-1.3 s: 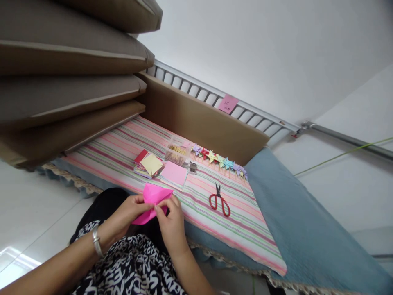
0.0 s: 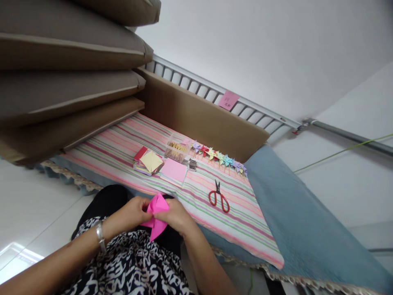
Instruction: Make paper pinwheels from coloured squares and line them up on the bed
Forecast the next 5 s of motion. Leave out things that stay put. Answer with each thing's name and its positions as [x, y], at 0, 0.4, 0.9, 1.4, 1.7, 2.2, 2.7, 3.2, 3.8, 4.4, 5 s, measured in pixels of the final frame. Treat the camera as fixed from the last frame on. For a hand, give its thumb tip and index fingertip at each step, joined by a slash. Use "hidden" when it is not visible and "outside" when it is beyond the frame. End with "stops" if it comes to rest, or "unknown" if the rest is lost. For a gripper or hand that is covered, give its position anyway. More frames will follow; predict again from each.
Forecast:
bright pink paper pinwheel: [157, 215] [158, 202] [155, 200] [149, 199] [148, 197] [149, 199] [150, 200] [153, 204] [152, 205] [152, 204] [154, 214]
left hand: [155, 215]/[152, 217] [158, 200]/[161, 198] [156, 199]/[156, 200] [151, 195]/[149, 195] [150, 194]/[148, 193] [151, 197]/[150, 196] [152, 198]/[152, 197] [157, 208]/[158, 206] [157, 210]/[157, 208] [157, 208]/[157, 208] [154, 215]/[153, 216]
right hand: [156, 215]/[156, 213] [160, 200]/[158, 197] [156, 197]/[154, 192] [162, 211]/[163, 194] [160, 221]/[157, 201] [159, 215]/[152, 213] [157, 216]/[152, 217] [159, 208]/[155, 210] [158, 208]/[156, 211] [158, 208]/[156, 211] [159, 211]/[153, 195]

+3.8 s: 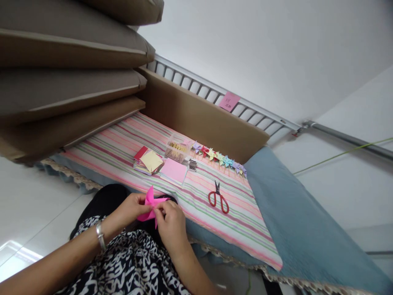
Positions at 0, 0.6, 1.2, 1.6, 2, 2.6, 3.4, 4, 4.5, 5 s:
bright pink paper pinwheel: [152, 205] [152, 204] [154, 213] [159, 209] [156, 200] [149, 199] [148, 196] [149, 197] [153, 201] [152, 202]
left hand: [157, 209]/[157, 208] [157, 208]/[157, 208] [154, 215]/[153, 216] [155, 202]/[157, 193] [159, 200]/[162, 198] [152, 195]/[151, 194] [153, 192]/[152, 192] [153, 195]/[152, 195] [159, 203]/[158, 202] [160, 203]/[158, 203]
right hand: [158, 208]/[156, 211] [158, 208]/[156, 211] [159, 211]/[153, 194] [161, 206]/[159, 194] [158, 198]/[161, 190] [155, 204]/[161, 190] [158, 211]/[157, 195] [157, 212]/[152, 210] [159, 206]/[157, 208] [159, 206]/[158, 208]

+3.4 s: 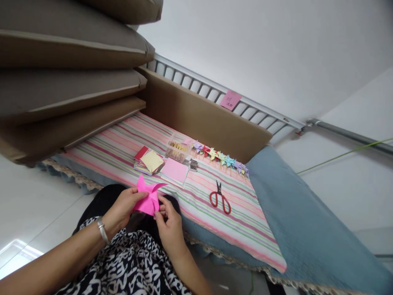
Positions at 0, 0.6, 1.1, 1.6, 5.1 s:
bright pink paper pinwheel: [149, 197] [149, 198] [153, 203] [153, 204] hidden
left hand: [153, 193]/[152, 193] [153, 196]/[152, 196] [159, 204]/[158, 203] [160, 204]/[159, 204] unknown
right hand: [158, 212]/[157, 196] [158, 214]/[152, 211] [159, 207]/[158, 209] [160, 207]/[158, 209] [181, 169]/[183, 170]

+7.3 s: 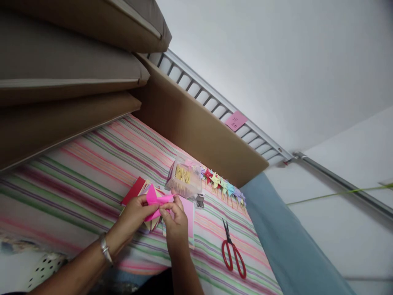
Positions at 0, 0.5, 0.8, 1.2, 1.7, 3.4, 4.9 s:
left hand: [163, 204]/[164, 201] [163, 204]/[163, 204] [163, 205]/[163, 204] [163, 206]/[164, 205] [163, 210]/[162, 209] [160, 210]/[157, 204] unknown
right hand: [163, 208]/[160, 209] [163, 209]/[160, 209] [163, 209]/[161, 210] [162, 209]/[164, 212] [162, 210]/[165, 213] [161, 208]/[165, 210] [164, 214]/[164, 201]

